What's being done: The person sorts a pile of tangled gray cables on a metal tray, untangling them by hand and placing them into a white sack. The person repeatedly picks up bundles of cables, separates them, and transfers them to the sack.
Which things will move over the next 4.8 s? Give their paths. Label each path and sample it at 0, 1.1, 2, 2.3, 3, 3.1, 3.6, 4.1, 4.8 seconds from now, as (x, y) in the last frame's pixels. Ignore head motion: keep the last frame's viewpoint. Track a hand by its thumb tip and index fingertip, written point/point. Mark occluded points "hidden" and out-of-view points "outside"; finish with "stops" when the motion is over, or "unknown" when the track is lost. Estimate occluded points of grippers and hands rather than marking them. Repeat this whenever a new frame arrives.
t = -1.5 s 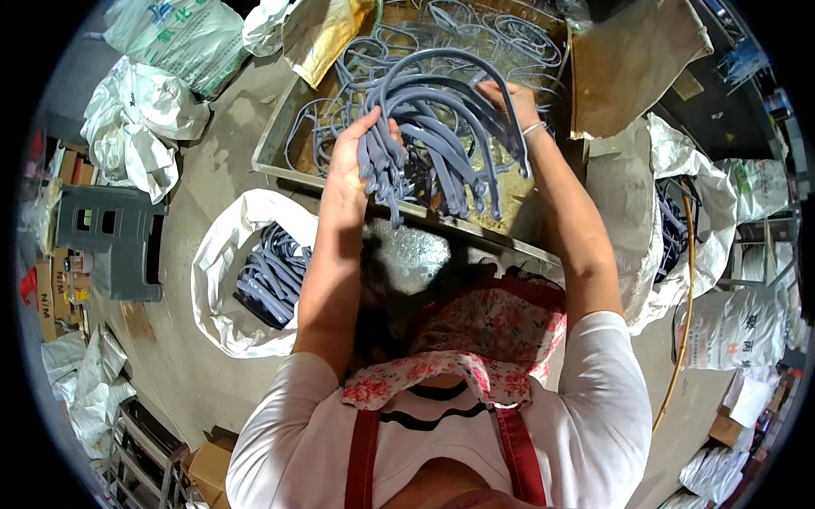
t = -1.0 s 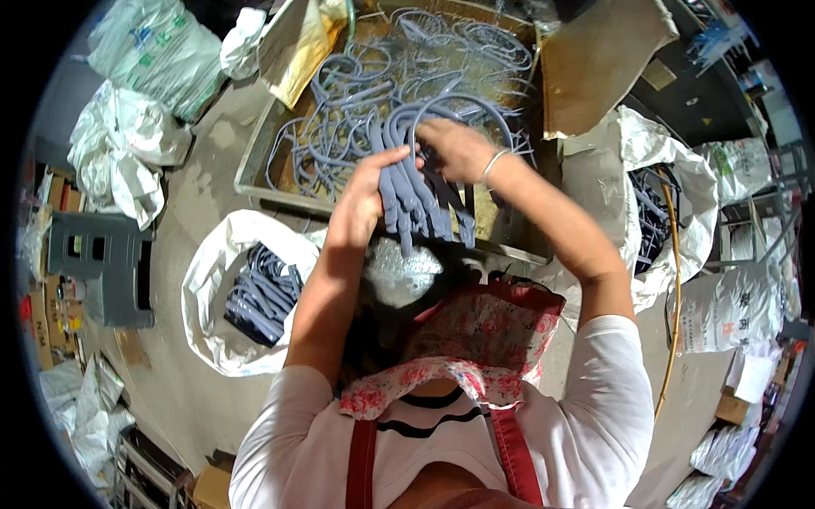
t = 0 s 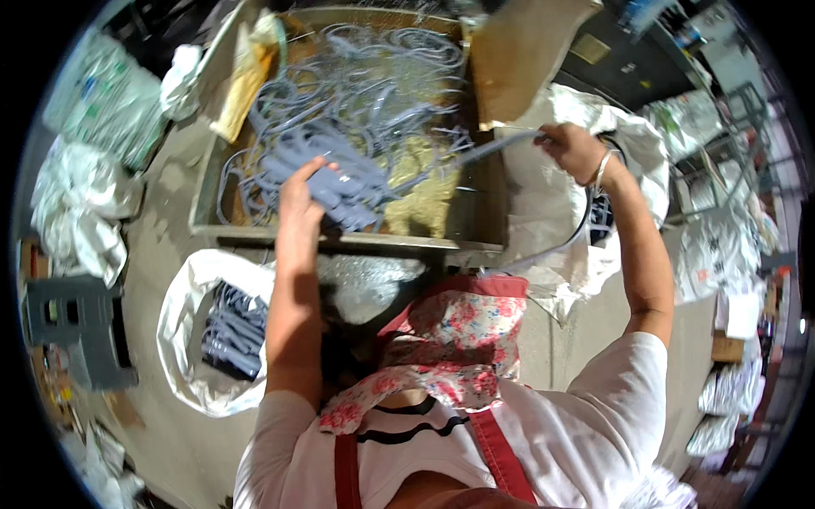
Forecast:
bundle of gray cables: (325, 178) (347, 184) (297, 138) (285, 145) (321, 181) (316, 183) (304, 199) (307, 179) (341, 167)
left hand: (318, 160)/(318, 158) (293, 154)/(308, 150) (254, 162)/(279, 149) (245, 167)/(272, 152) (273, 158)/(287, 160) (275, 158)/(290, 160) (278, 161)/(297, 162) (337, 186)/(337, 180) (304, 154)/(338, 158)
right hand: (543, 144)/(539, 141) (439, 131)/(438, 152) (364, 146)/(380, 122) (344, 169)/(371, 123) (407, 156)/(372, 156) (404, 161)/(367, 159) unknown

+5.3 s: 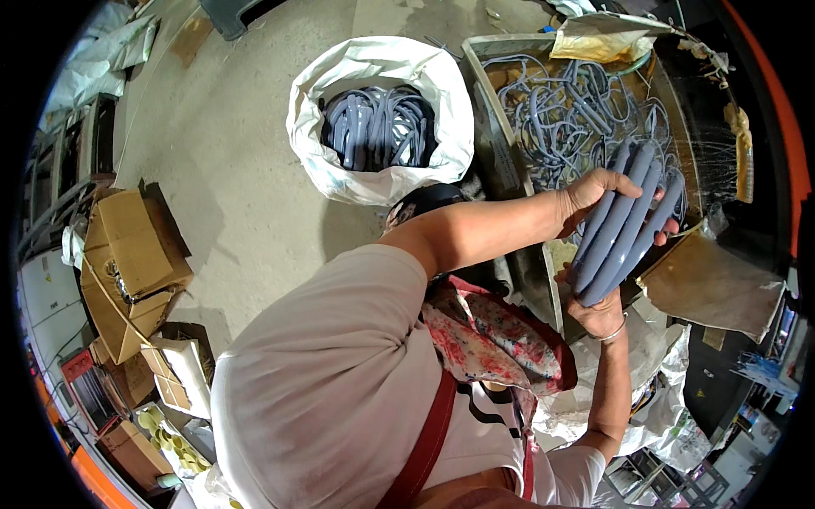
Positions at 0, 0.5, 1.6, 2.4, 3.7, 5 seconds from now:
bundle of gray cables: (624, 223) (456, 85) (354, 130) (393, 130) stops
bundle of gray cables: hidden hidden hidden (599, 258) (586, 193) (585, 86)
white sack of dark cable scraps: (637, 382) (637, 382) (637, 382) (637, 382) (588, 395) (615, 392)
left hand: (640, 190)/(665, 209) (519, 94)/(529, 91) (430, 146)/(429, 147) (591, 205)/(586, 199) (599, 170)/(589, 166) (593, 85)/(590, 99)
right hand: (575, 293)/(567, 281) (518, 171)/(544, 131) (540, 180)/(542, 176) (599, 270)/(597, 280) (519, 437)/(526, 433) (654, 245)/(646, 249)

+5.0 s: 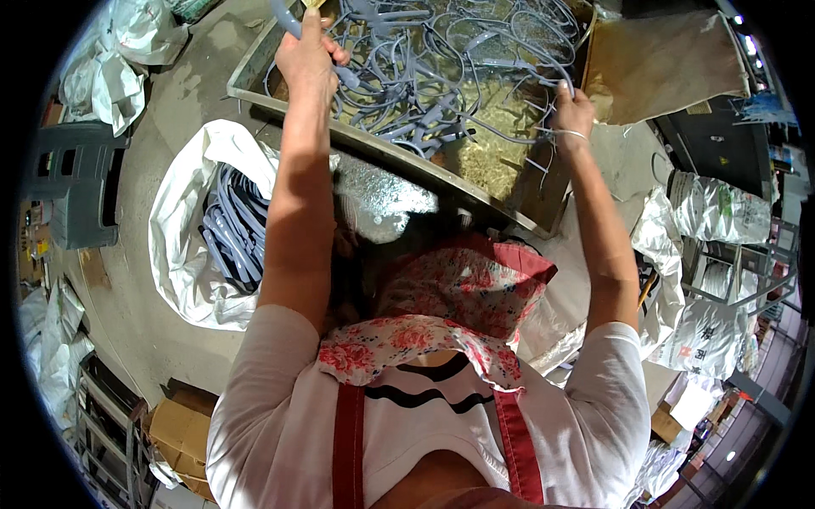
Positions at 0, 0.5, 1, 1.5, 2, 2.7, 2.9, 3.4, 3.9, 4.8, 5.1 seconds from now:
bundle of gray cables: (318, 25) (345, 46) (347, 45) (396, 63) (308, 53) (329, 51) (315, 50) (441, 57) (349, 55) (428, 55) (439, 70)
left hand: (322, 17)/(338, 28) (350, 25)/(354, 40) (371, 33)/(374, 32) (396, 35)/(411, 49) (355, 33)/(353, 31) (348, 29)/(355, 25) (342, 28)/(341, 16) (457, 76)/(458, 70) (375, 35)/(379, 33) (451, 75)/(448, 64) (453, 85)/(453, 78)
right hand: (552, 80)/(549, 90) (461, 76)/(463, 67) (497, 117)/(503, 113) (488, 52)/(494, 49) (469, 122)/(471, 118) (490, 132)/(493, 131) (482, 170)/(490, 161) (516, 67)/(526, 76) (511, 138)/(520, 132) (507, 75)/(509, 62) (495, 65)/(489, 33)

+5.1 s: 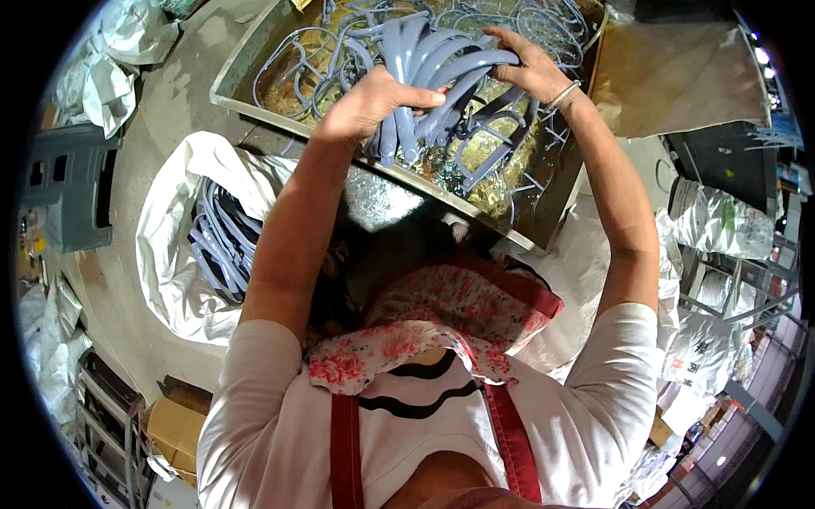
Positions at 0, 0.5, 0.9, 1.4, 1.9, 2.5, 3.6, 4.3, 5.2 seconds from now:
bundle of gray cables: (427, 79) (405, 83) (346, 77) (374, 53) (403, 59) (422, 77) (424, 44) (378, 53) (401, 72)
single gray cable: hidden hidden hidden hidden hidden (485, 149) hidden (399, 114) hidden
left hand: (441, 99)/(442, 89) (421, 83)/(420, 87) (331, 40)/(334, 40) (400, 63)/(396, 57) (410, 57)/(406, 60) (401, 56)/(400, 61) (355, 28)/(367, 41) (304, 40)/(326, 34) (323, 46)/(346, 51)
right hand: (491, 73)/(486, 35) (521, 52)/(530, 28) (449, 177)/(455, 158) (510, 82)/(532, 88) (458, 98)/(456, 84) (476, 139)/(465, 121) (517, 73)/(510, 82) (380, 118)/(393, 121) (675, 288)/(683, 272)

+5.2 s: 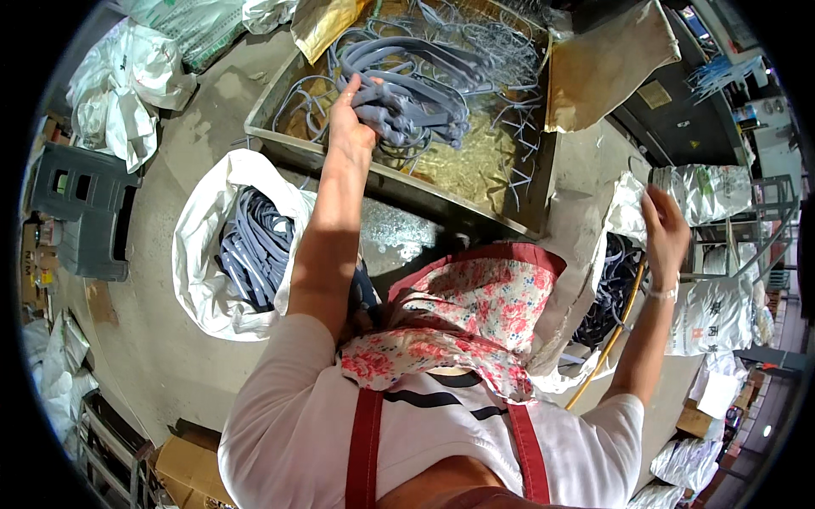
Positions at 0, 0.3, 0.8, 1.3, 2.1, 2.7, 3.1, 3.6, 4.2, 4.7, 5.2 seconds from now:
bundle of gray cables: (407, 92) (400, 98) (404, 109) (416, 115) (406, 136) (393, 141) (348, 162) (240, 237) (251, 241) (247, 248) (247, 248)
left hand: (355, 75)/(370, 79) (382, 84)/(397, 89) (419, 121)/(415, 100) (416, 115)/(417, 108) (380, 94)/(396, 94) (352, 114)/(394, 92) (276, 181)/(319, 133) (193, 284)/(192, 260) (220, 313)/(217, 302) (181, 314)/(170, 312) (346, 116)/(336, 105)
right hand: (644, 200)/(648, 191) (505, 71)/(489, 85) (432, 59)/(421, 63) (462, 79)/(448, 80) (441, 209)/(427, 204) (417, 143)/(407, 126) (384, 155)/(374, 138) (270, 193)/(278, 179) (249, 213)/(255, 200) (233, 251)/(237, 224) (377, 143)/(381, 126)

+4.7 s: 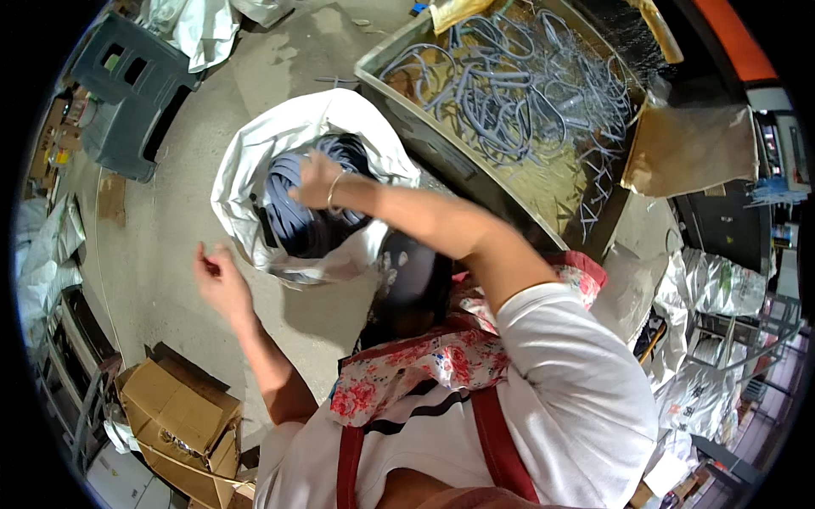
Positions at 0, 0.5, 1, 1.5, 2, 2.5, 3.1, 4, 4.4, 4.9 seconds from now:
bundle of gray cables: hidden hidden (504, 163) (542, 163) (536, 168) (531, 160) (522, 113) (530, 123) (490, 93) (538, 115)
left hand: (225, 253)/(208, 246) (504, 113)/(490, 95) (497, 117)/(493, 116) (555, 176)/(549, 184) (536, 140)/(532, 147) (493, 100)/(493, 106) (525, 84)/(514, 86) (538, 109)/(535, 116) (492, 70)/(493, 78) (551, 125)/(535, 115)
right hand: (300, 197)/(309, 169) (470, 136)/(477, 121) (523, 180)/(519, 176) (548, 193)/(548, 179) (553, 205)/(555, 182) (593, 195)/(595, 190) (567, 122)/(578, 119) (585, 122)/(602, 120) (557, 154)/(557, 160) (574, 140)/(579, 133)

